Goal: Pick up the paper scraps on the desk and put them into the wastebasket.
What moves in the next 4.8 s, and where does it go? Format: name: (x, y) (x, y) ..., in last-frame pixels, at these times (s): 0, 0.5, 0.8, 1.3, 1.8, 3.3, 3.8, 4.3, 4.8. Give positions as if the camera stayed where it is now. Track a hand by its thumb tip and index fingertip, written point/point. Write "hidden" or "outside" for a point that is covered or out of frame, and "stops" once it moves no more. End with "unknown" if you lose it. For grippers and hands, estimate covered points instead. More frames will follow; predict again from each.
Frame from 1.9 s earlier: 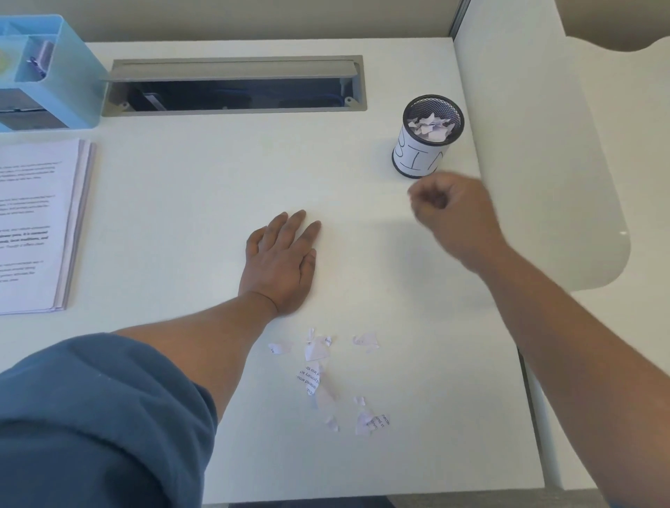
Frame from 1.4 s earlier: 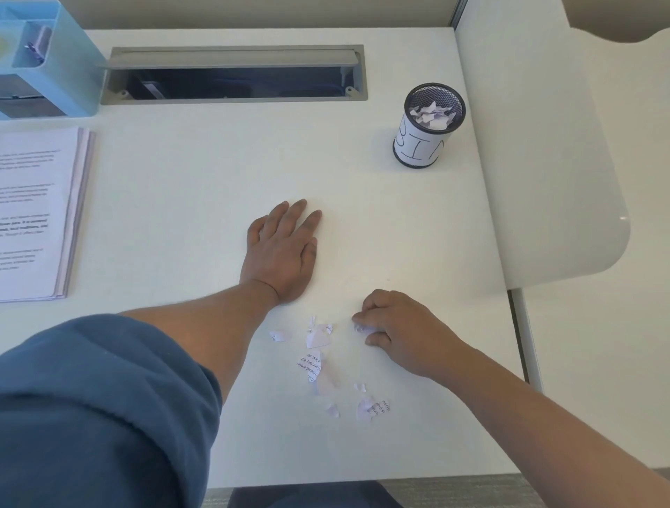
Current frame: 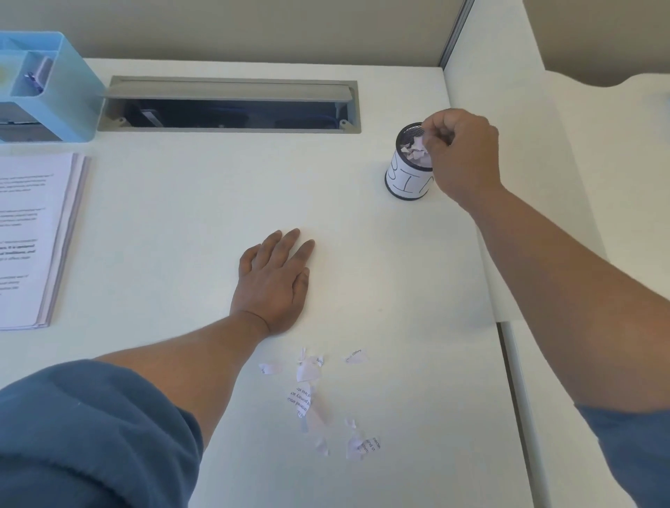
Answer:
small white paper scrap: (354, 357) (354, 357) (354, 357) (354, 357) (354, 357) (355, 340) (358, 343) (363, 242) (438, 142)
left hand: (299, 269)/(306, 243) (299, 269)/(305, 242) (298, 269)/(304, 242) (346, 310)/(355, 293) (365, 362)/(376, 323) (350, 339)/(338, 337) (338, 330)/(351, 339) (359, 249)/(362, 250) (418, 139)/(426, 139)
right hand: (437, 143)/(426, 140) (413, 274)/(402, 263) (416, 321)/(407, 300) (419, 316)/(412, 289) stops

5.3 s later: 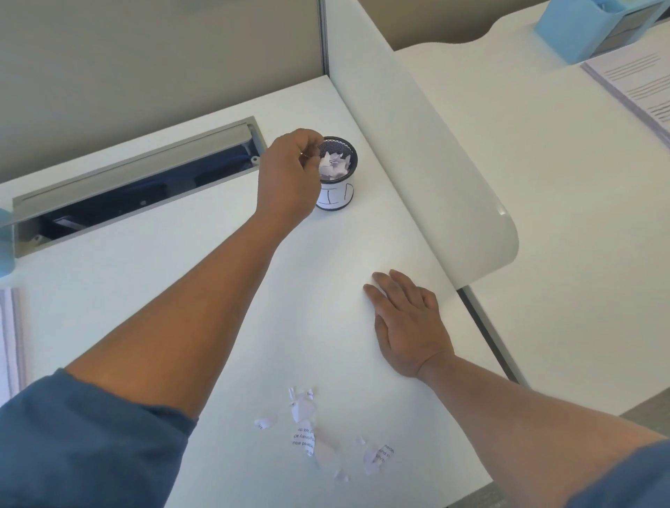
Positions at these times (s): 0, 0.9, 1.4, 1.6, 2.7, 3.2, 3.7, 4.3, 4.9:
larger white paper scrap: (303, 408) (303, 408) (308, 406) (296, 388) (325, 155) stops
bunch of printed paper scraps: (306, 440) (306, 440) (306, 440) (306, 440) (306, 440) (306, 440) hidden hidden (319, 413)
left hand: (307, 162)/(318, 149) (317, 430)/(324, 374) (311, 416)/(314, 409) (307, 393)/(307, 395) (305, 138)/(318, 129) (296, 278)/(316, 269) (397, 474)/(370, 359) (359, 491)/(351, 378) (320, 425)/(337, 382)

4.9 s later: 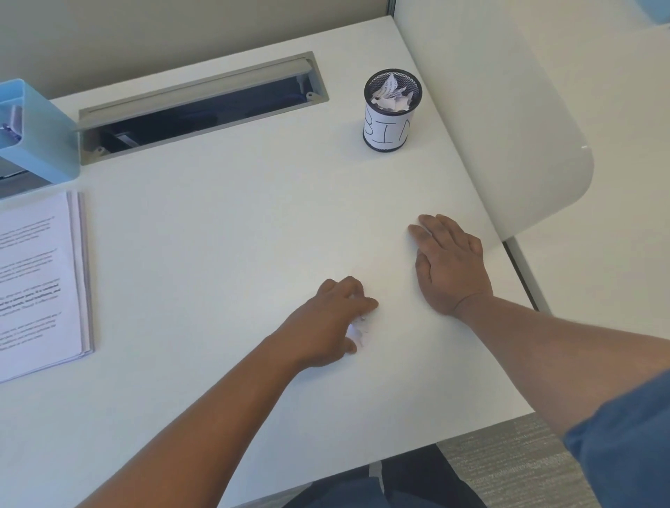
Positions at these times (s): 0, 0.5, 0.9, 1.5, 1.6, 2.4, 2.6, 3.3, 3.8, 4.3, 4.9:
bunch of printed paper scraps: (356, 332) (363, 323) (369, 213) (396, 96) stops
bunch of tiny paper bits: (341, 320) (341, 320) (341, 320) (341, 320) (341, 320) (336, 325) (335, 326) (353, 317) (363, 314) (365, 310) (368, 305)
left hand: (354, 346)/(374, 310) (358, 317)/(357, 320) (378, 214)/(363, 213) (387, 89)/(385, 70) (382, 86)/(381, 67) (369, 314)/(353, 269) (370, 338)/(322, 269) (376, 336)/(348, 275) (368, 327)/(365, 296) (366, 324)/(373, 313) (365, 299)/(361, 300)

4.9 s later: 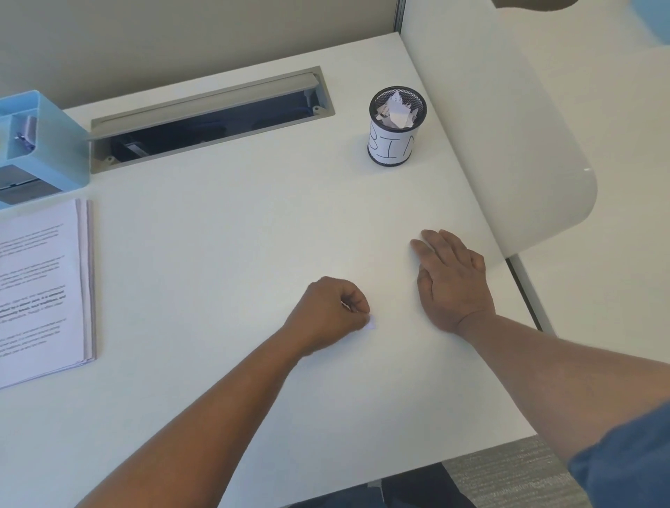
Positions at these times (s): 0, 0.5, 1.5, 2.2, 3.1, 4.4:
bunch of tiny paper bits: (368, 320) (385, 174) (381, 110) hidden hidden hidden
left hand: (366, 314)/(362, 315) (383, 163)/(382, 163) (364, 112)/(376, 103) (362, 132)/(389, 98) (375, 316)/(357, 274) (332, 285)/(350, 282)

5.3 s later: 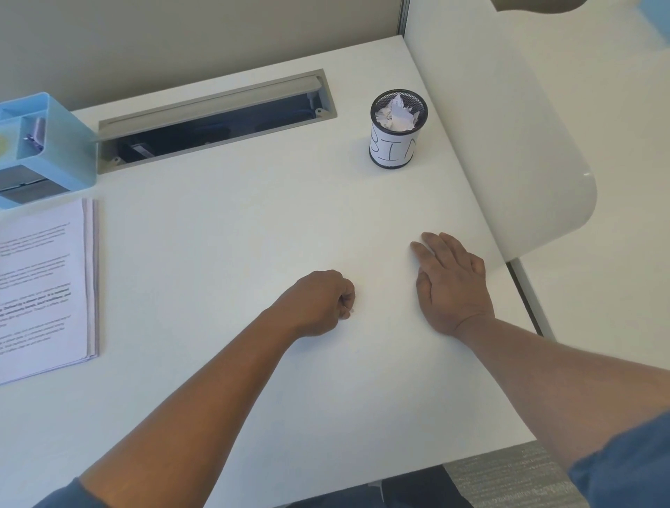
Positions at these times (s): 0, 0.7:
left hand: (336, 308)/(342, 313) (351, 315)/(354, 315)

